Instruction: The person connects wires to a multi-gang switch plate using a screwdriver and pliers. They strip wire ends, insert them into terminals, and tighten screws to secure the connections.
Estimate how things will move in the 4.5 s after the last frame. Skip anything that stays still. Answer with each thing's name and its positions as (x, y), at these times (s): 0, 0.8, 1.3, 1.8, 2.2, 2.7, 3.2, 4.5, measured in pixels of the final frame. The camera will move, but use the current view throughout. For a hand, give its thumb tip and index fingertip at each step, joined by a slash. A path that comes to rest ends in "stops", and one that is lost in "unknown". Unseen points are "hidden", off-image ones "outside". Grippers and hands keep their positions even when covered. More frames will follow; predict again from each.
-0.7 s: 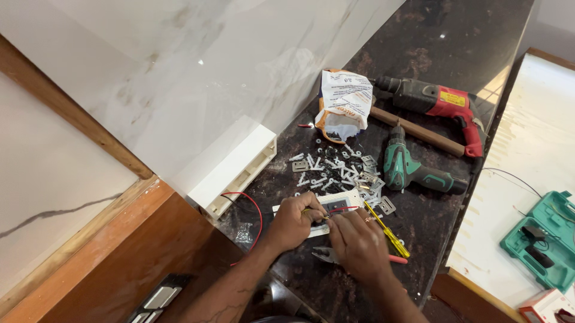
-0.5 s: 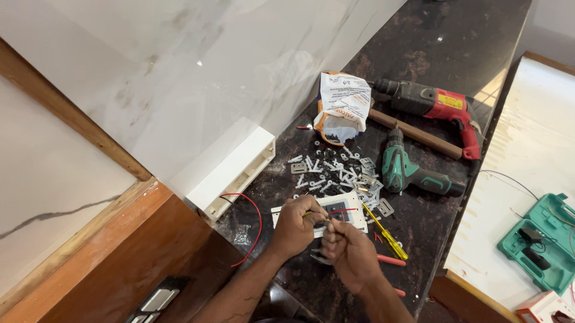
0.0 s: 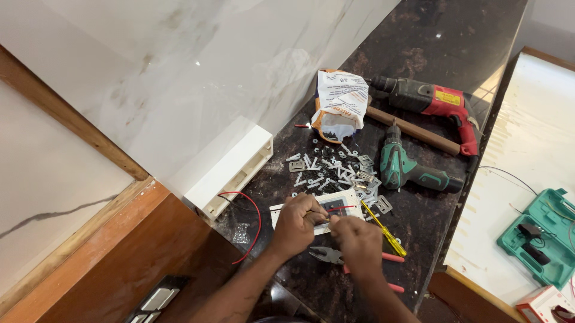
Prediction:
red-handled pliers: (344, 259) (359, 267) (379, 230) (369, 239) (373, 232) (369, 237) (350, 236) (346, 236)
short yellow wire: (311, 213) (319, 207) (319, 206) (321, 206) (317, 198) (321, 203) (321, 194) (322, 203)
left hand: (320, 212)/(319, 216) (327, 207)/(328, 203) (321, 205)/(324, 205) (322, 205)/(325, 204) (314, 200)/(322, 197) (318, 204)/(326, 204) (326, 194)/(328, 190) (332, 201)/(333, 195)
right hand: (333, 216)/(331, 231) (360, 279)/(358, 276) (406, 267)/(394, 217) (375, 254)/(377, 257) (388, 259)/(387, 220) (384, 256)/(391, 251) (350, 245)/(340, 268) (339, 235)/(336, 256)

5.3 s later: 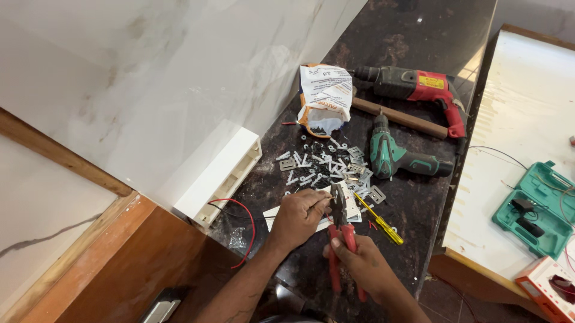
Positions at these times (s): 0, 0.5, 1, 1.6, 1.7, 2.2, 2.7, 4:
red-handled pliers: (341, 231) (356, 241) (344, 260) stops
yellow screwdriver: (380, 221) (380, 221) (380, 221) (380, 221) (380, 221) (380, 221) (390, 221) (361, 211)
short yellow wire: (315, 204) (305, 196) (304, 197) (312, 200) (311, 198) (304, 222) hidden hidden
left hand: (326, 201)/(328, 197) (317, 195)/(323, 193) (318, 196)/(320, 198) (319, 201)/(318, 201) (318, 200)/(318, 199) (319, 200)/(318, 197) (322, 207)/(322, 209) (319, 201)/(313, 205)
right hand: (333, 239)/(328, 254) (346, 256)/(345, 243) (336, 242)/(341, 216) (328, 213)/(328, 211) (333, 216)/(335, 212) (370, 207)/(375, 204) (396, 231)/(398, 227) (351, 217)/(359, 210)

